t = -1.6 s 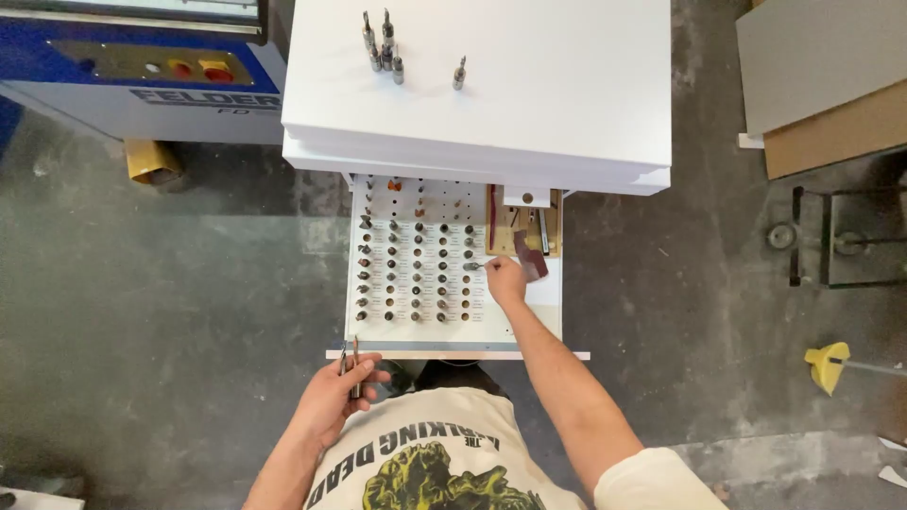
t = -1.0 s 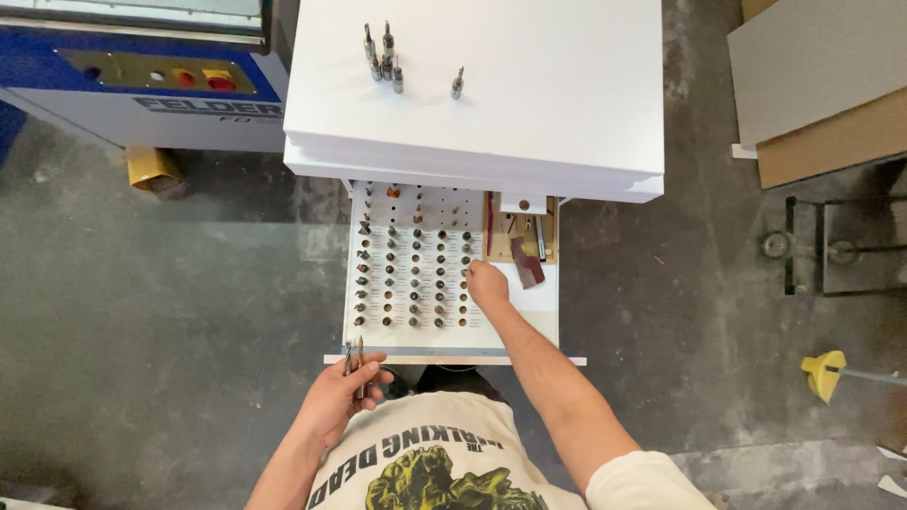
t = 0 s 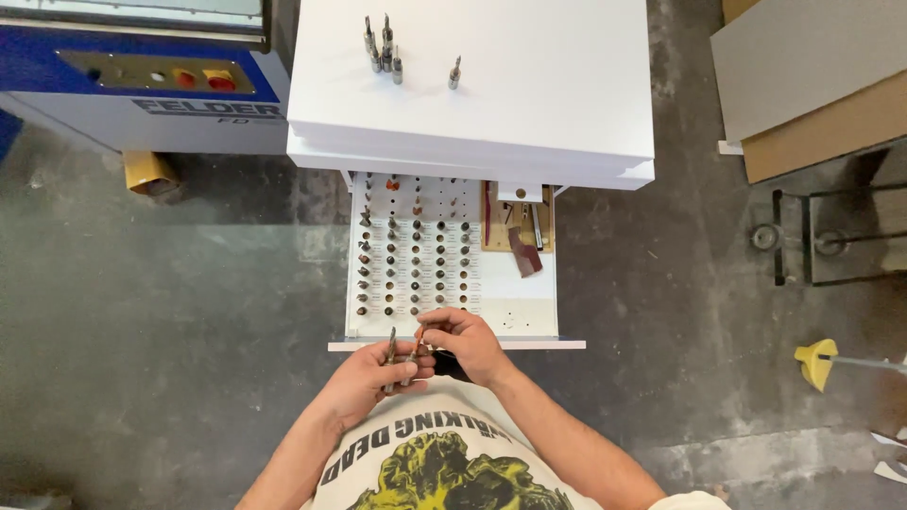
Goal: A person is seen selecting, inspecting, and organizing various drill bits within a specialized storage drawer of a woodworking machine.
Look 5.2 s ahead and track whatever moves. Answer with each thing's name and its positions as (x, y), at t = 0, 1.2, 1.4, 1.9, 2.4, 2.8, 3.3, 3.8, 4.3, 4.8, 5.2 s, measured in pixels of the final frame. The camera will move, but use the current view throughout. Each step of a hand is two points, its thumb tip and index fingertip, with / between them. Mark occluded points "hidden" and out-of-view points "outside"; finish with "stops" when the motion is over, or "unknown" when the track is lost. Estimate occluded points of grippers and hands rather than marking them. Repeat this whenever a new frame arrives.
orange drill bit with steel shank: (412, 357) (393, 361) (400, 367) (415, 374) (410, 375) (402, 375) (402, 375) (386, 374) (354, 360) (354, 358) (355, 348)
black drill bit with steel shank: (390, 360) (354, 362) (359, 366) (385, 371) (380, 368) (375, 370) (373, 371) (355, 374) (326, 376) (326, 374) (337, 369)
orange drill bit with steel shank: (414, 310) (414, 310) (414, 310) (414, 310) (414, 310) (414, 310) (414, 310) (412, 312) (415, 298) (420, 310) (376, 358)
left hand: (414, 364)/(420, 350) (388, 381)/(381, 360) (389, 377)/(387, 365) (400, 370)/(399, 391) (405, 382)/(400, 380) (395, 380)/(396, 381) (396, 380)/(394, 382) (377, 379)/(379, 386) (347, 369)/(353, 367) (345, 368)/(354, 367) (344, 357)/(357, 352)
right hand: (426, 333)/(419, 321) (423, 354)/(420, 348) (428, 363)/(427, 362) (440, 366)/(440, 364) (433, 368)/(435, 368) (422, 367)/(423, 369) (424, 365)/(423, 369) (411, 319)/(419, 316) (425, 291)/(426, 305) (429, 298)/(427, 309) (388, 329)/(390, 335)

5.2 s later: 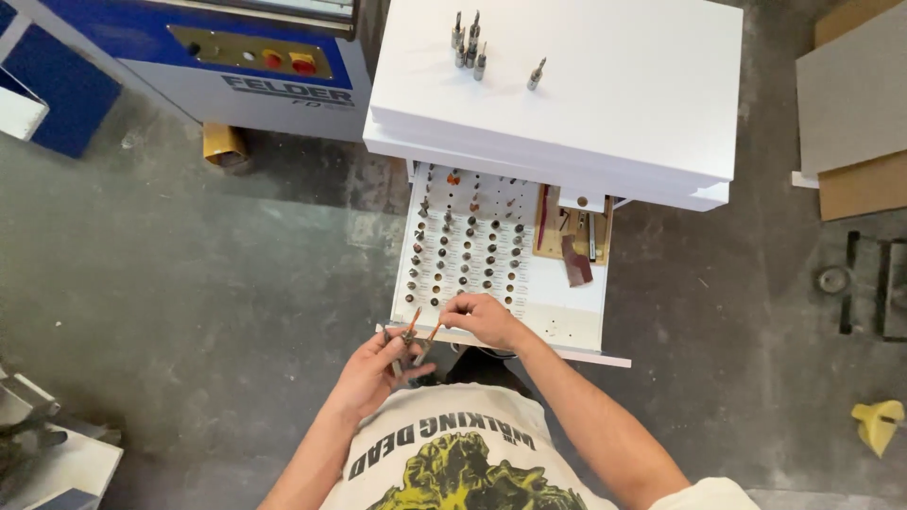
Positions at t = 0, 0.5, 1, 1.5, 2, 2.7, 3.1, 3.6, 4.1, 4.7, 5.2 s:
orange drill bit with steel shank: (410, 331) (420, 332) (404, 336) (404, 332) (409, 326) (436, 347) (425, 339) (418, 334) (395, 324) (428, 316) (453, 295)
black drill bit with steel shank: (391, 348) (401, 351) (380, 356) (378, 351) (380, 341) (409, 342) (395, 343) (393, 337) (368, 341) (402, 331) (407, 331)
orange drill bit with steel shank: (428, 344) (433, 346) (468, 299) (460, 303) stops
black drill bit with steel shank: (461, 292) (461, 292) (461, 292) (461, 292) (461, 292) (461, 292) (461, 292) (461, 292) (459, 287) (434, 328) (430, 332)
left hand: (399, 338)/(410, 336) (409, 338)/(422, 341) (394, 344)/(403, 343) (393, 341)/(403, 342) (401, 338)/(404, 333) (429, 353)/(429, 345) (415, 346)/(418, 345) (406, 340)/(415, 340) (382, 335)/(390, 333) (414, 324)/(424, 321) (417, 324)/(428, 324)
right hand: (442, 318)/(443, 324) (444, 329)/(444, 325) (473, 292)/(473, 300) (461, 306)/(461, 311) (467, 314)/(469, 314) (458, 338)/(457, 343) (491, 326)/(489, 335) (481, 304)/(480, 309) (464, 291)/(468, 300) (460, 315)/(455, 293) (476, 285)/(475, 286)

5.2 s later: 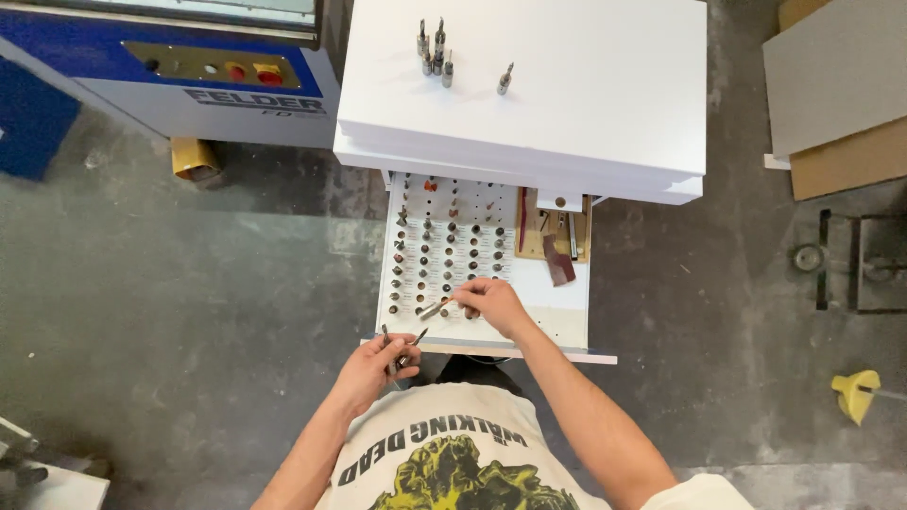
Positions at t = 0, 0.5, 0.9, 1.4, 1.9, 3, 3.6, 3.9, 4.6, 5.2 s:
orange drill bit with steel shank: (434, 309) (451, 294) (445, 301) stops
black drill bit with steel shank: (388, 348) (372, 362) (372, 359) (396, 330) (385, 332) (379, 338) (386, 330) (380, 333) (430, 368) (436, 392)
black drill bit with steel shank: (412, 347) (400, 358) (401, 355) (426, 329) (484, 230) (475, 236) stops
left hand: (399, 341)/(410, 339) (383, 350)/(399, 350) (384, 347)/(399, 348) (405, 319)/(420, 319) (393, 316)/(408, 315) (388, 324)/(399, 318) (396, 329)/(400, 314) (389, 333)/(395, 322) (430, 380)/(434, 378) (428, 407)/(431, 397)
right hand: (456, 298)/(455, 298) (458, 289)/(456, 294) (444, 303)/(454, 313) (450, 313)/(441, 304) (496, 222)/(492, 226) (478, 236)/(479, 247) (482, 238)/(476, 248) (485, 246)/(487, 254) (451, 364)/(444, 352) (453, 381)/(452, 381)

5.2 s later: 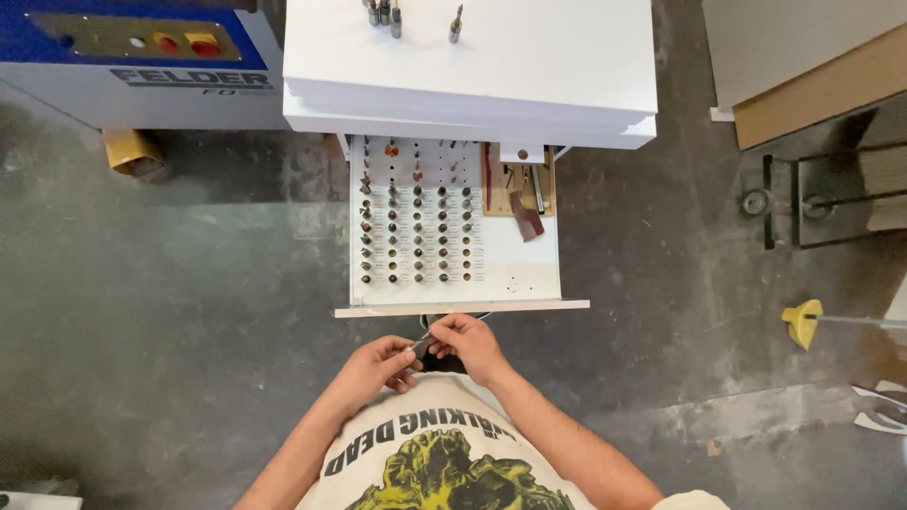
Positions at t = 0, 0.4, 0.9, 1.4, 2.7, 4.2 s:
black drill bit with steel shank: (418, 343) (421, 341) (421, 331) (421, 310) (459, 268) (458, 254)
left hand: (411, 355)/(414, 348) (408, 349)/(415, 352) (411, 330)/(419, 337) (409, 303)/(419, 318) (414, 247)/(415, 240) (427, 229)/(424, 227)
right hand: (433, 331)/(432, 331) (440, 327)/(440, 334) (443, 313)/(441, 317) (444, 292)/(437, 290) (482, 249)/(481, 251) (479, 236)/(477, 236)

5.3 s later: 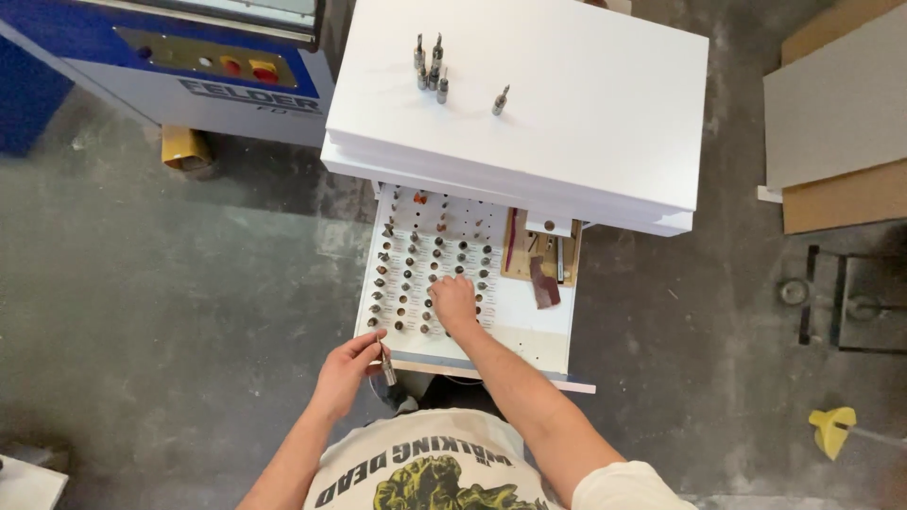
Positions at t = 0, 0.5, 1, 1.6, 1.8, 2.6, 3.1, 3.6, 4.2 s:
slim drill bit with steel shank: (385, 363) (421, 350) (500, 263) (515, 255) (488, 236) (465, 238) stops
hollow steel bit chuck: (462, 245) (462, 245) (462, 245) (451, 234) (446, 230) (376, 345) (398, 348) (420, 346) (453, 342)
left hand: (379, 346)/(384, 333) (422, 347)/(419, 336) (451, 260)/(454, 256) (463, 250)/(464, 243) (441, 238)/(441, 227) (377, 355)/(373, 340) (407, 353)/(405, 344) (426, 355)/(434, 332) (439, 350)/(443, 339)
right hand: (431, 292)/(436, 295) (427, 346)/(427, 344) (515, 269)/(516, 275) (530, 260)/(529, 262) (497, 236)/(497, 239) (467, 236)/(472, 247) (423, 340)/(419, 332) (428, 349)/(428, 342) (446, 346)/(444, 336)

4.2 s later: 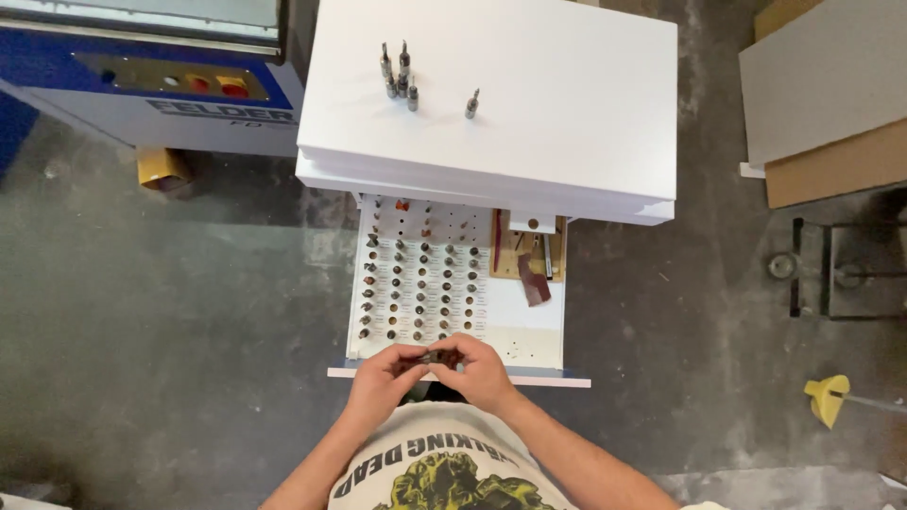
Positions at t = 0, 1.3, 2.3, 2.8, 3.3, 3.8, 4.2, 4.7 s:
hollow steel bit chuck: (438, 357) (408, 359) (406, 354) (405, 352) (510, 266) (504, 259) stops
left hand: (425, 366)/(428, 353) (417, 366)/(404, 356) (406, 371)/(391, 343) (401, 368)/(397, 361) (353, 400)/(348, 387) (351, 404)/(345, 393) (351, 400)/(346, 389) (338, 420)/(332, 408)
right hand: (431, 362)/(428, 352) (425, 341)/(399, 334) (429, 343)/(414, 371) (413, 345)/(409, 349) (505, 266)/(510, 261) (502, 260)/(500, 249) (466, 275)/(466, 282) (414, 91)/(421, 71)

